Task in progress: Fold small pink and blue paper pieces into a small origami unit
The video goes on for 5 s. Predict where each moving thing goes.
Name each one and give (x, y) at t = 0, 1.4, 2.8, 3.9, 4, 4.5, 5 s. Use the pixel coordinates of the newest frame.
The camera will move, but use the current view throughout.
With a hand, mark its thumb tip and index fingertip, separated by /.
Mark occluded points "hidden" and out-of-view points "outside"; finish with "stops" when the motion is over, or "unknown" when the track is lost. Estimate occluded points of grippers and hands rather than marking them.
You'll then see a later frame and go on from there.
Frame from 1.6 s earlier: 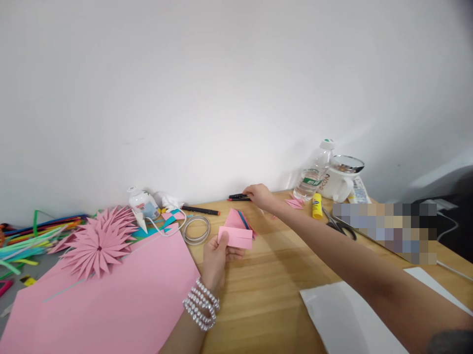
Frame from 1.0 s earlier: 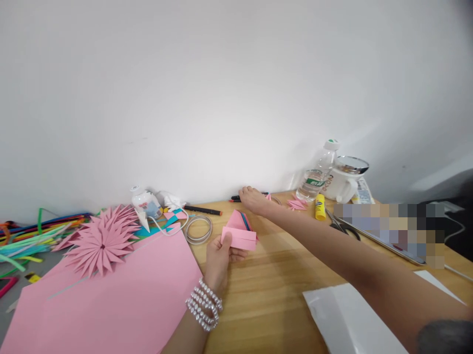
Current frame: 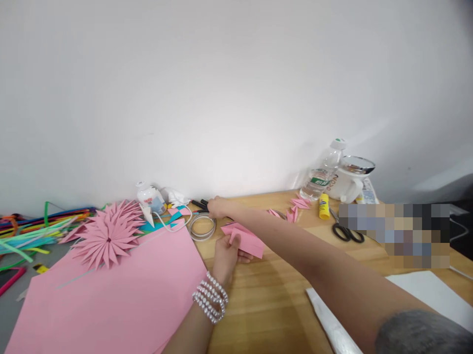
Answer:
bunch of black markers: (201, 206) (146, 220) stops
folded pink paper strip: (248, 243) (235, 229) (243, 227) (249, 232) (249, 232) (252, 236) (256, 237)
small pink origami pieces: (291, 211) (291, 211) (277, 207) (283, 208) stops
left hand: (244, 232)/(247, 241) (230, 226)/(233, 226) (236, 224)/(242, 222) (246, 229)/(249, 230) (246, 229)/(250, 229) (250, 238)/(250, 235) (254, 238)/(252, 234)
right hand: (209, 217)/(213, 211) (249, 223)/(255, 238) (267, 208)/(266, 204) (260, 231)/(257, 236) (259, 233)/(257, 236) (267, 229)/(260, 235) (259, 235)/(258, 232)

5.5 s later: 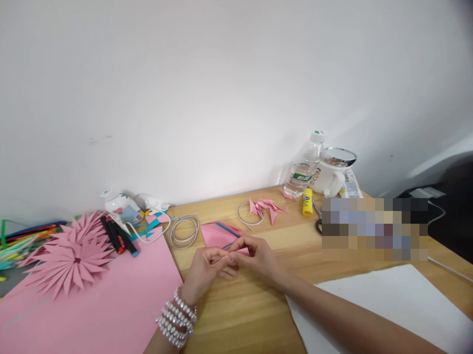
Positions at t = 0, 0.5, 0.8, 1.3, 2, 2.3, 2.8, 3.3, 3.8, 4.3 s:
left hand: (237, 257)/(237, 262) (230, 252)/(231, 252) (231, 258)/(229, 252) (226, 250)/(224, 245) (222, 246)/(224, 246) stops
right hand: (232, 255)/(233, 253) (236, 245)/(233, 241) (235, 249)/(233, 243) (239, 245)/(235, 241) (245, 243)/(236, 235) (244, 243)/(234, 237) (244, 246)/(231, 238) (241, 243)/(236, 241) (241, 243)/(237, 239) (242, 234)/(242, 238)

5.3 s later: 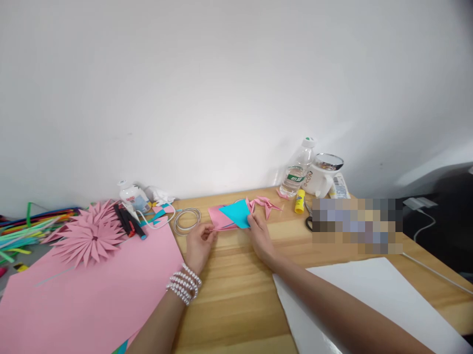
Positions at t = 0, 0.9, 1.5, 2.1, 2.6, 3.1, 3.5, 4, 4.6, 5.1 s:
folded pink paper strip: (223, 228) (227, 260) stops
small blue paper square: (236, 212) (231, 212) (223, 227) (226, 234) (227, 235) (229, 230) stops
left hand: (218, 232)/(216, 230) (230, 237)/(228, 220) (217, 225)/(220, 219) (219, 231)/(222, 229) (225, 233)/(225, 226) (217, 225)/(227, 231) (225, 232)/(227, 229) (224, 230)/(226, 230) stops
right hand: (250, 216)/(248, 223) (243, 222)/(242, 218) (233, 230)/(233, 235) (239, 221)/(231, 225) (232, 232)/(231, 228) (234, 228)/(237, 238) (233, 230)/(238, 236) stops

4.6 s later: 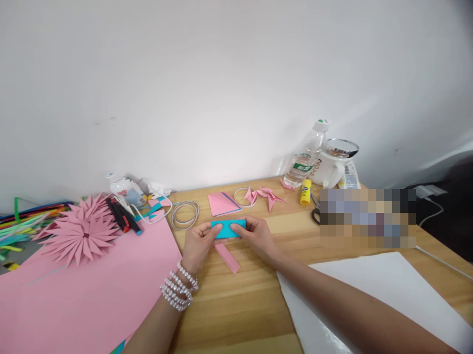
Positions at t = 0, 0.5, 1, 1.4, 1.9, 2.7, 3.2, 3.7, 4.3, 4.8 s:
right hand: (232, 226)/(238, 232) (233, 224)/(237, 230) (236, 222)/(239, 229) (235, 222)/(240, 231) (235, 222)/(238, 230) (231, 229)/(234, 233) (227, 241)/(233, 235) (231, 234)/(230, 228) (232, 227)/(234, 229) (229, 239)/(232, 229)

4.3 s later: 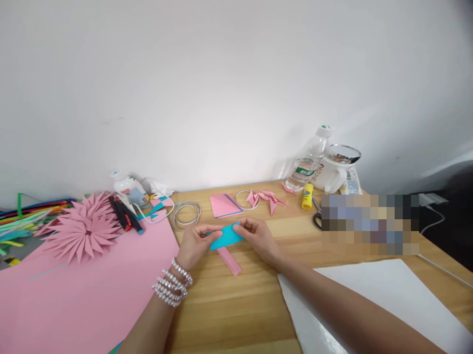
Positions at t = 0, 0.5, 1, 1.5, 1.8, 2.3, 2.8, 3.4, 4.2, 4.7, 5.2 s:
small blue paper square: (227, 237) (228, 239) (225, 241) (225, 231) (225, 231) (225, 232) (226, 231) (228, 229) (225, 229) stops
left hand: (223, 234)/(223, 229) (225, 237)/(226, 232) (226, 236)/(224, 224) (232, 241)/(224, 222) (228, 241)/(223, 224) (228, 238)/(220, 223) (223, 240)/(218, 220) (221, 240)/(216, 219) (225, 232)/(223, 228) (222, 229)/(219, 227) (224, 230)/(222, 230)
right hand: (234, 228)/(236, 231) (231, 240)/(234, 230) (229, 244)/(228, 237) (231, 237)/(231, 230) (230, 237)/(230, 230) (231, 236)/(231, 229) (232, 235)/(231, 229) (233, 234)/(233, 227) (232, 236)/(232, 218) (234, 232)/(233, 219) (241, 219)/(232, 224)

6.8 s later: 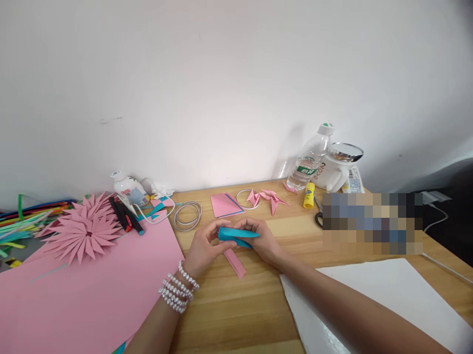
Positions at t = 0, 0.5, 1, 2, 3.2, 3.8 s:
left hand: (236, 244)/(231, 227) (227, 233)/(222, 229) (226, 230)/(225, 226) (229, 231)/(228, 229) (230, 233)/(229, 230) (224, 229)/(223, 227)

